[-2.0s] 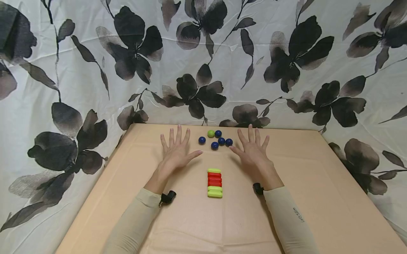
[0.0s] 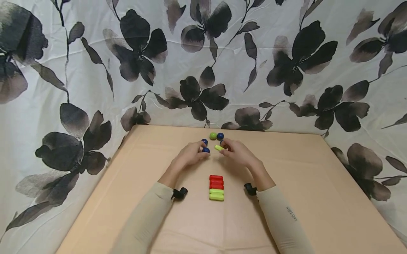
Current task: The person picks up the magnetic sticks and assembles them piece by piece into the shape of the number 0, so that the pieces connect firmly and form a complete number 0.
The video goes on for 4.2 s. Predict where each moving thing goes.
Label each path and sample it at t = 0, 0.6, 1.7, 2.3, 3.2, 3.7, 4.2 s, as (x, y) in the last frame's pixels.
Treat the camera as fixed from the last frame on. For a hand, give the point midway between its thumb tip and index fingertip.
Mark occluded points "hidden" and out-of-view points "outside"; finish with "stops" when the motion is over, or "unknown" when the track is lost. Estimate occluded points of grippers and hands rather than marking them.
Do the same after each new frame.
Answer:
blue magnetic ball: (224, 143) (224, 143) (223, 142) (222, 143) (225, 138) (227, 148) (227, 152)
right hand: (219, 152) (215, 154) (220, 142) (219, 143) (222, 139) (224, 150) (224, 154)

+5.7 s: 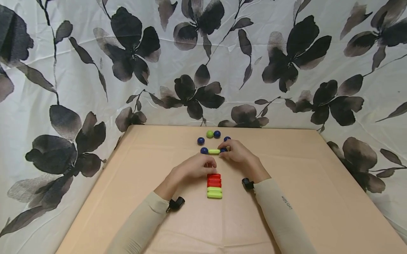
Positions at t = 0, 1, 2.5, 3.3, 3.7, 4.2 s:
blue magnetic ball: (201, 141) (201, 141) (201, 141) (201, 140) (199, 140) (199, 157)
red magnetic stick: (214, 176) (207, 161) stops
left hand: (215, 170) (207, 162) (203, 156) (200, 136) (198, 139) (200, 158)

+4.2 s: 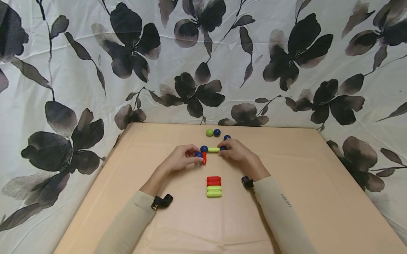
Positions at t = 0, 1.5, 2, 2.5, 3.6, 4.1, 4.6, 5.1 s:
blue magnetic ball: (199, 155) (205, 167) stops
red magnetic stick: (214, 179) (214, 179) (214, 179) (214, 179) (216, 169) (224, 163) (228, 159) (226, 159)
left hand: (200, 157) (207, 171) stops
right hand: (216, 151) (216, 150) (216, 150) (218, 148) (215, 173) (222, 165) (226, 160) (224, 160)

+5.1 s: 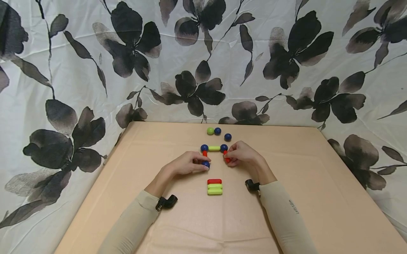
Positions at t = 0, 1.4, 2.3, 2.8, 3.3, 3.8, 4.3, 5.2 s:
blue magnetic ball: (228, 138) (228, 138) (233, 140) (238, 138) (229, 151) (226, 156) (226, 163) (226, 163)
right hand: (225, 158) (228, 143) (230, 140) (234, 139) (226, 153) (222, 158) (221, 165) (223, 166)

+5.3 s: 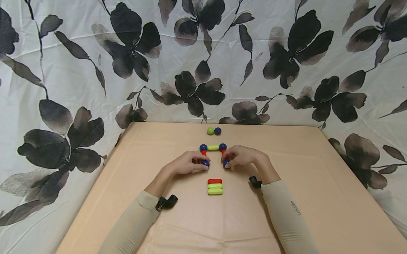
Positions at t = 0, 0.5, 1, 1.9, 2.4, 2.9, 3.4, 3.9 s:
red magnetic stick: (215, 181) (215, 181) (215, 181) (215, 181) (215, 181) (214, 180) (211, 173) (203, 173)
left hand: (207, 166) (207, 165) (205, 165) (204, 157) (214, 180) (213, 182) (210, 178) (204, 174)

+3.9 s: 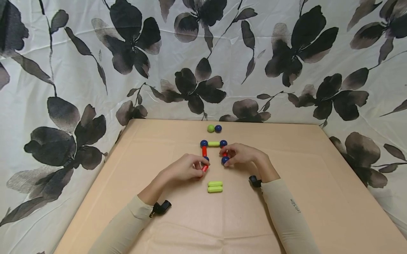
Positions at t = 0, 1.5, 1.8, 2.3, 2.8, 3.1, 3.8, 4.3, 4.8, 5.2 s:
lime green magnetic stick: (216, 183) (216, 183) (216, 183) (216, 183) (216, 183) (216, 183) (216, 179) (217, 177) (226, 163) (229, 168)
left hand: (206, 170) (208, 171) (207, 171) (205, 161) stops

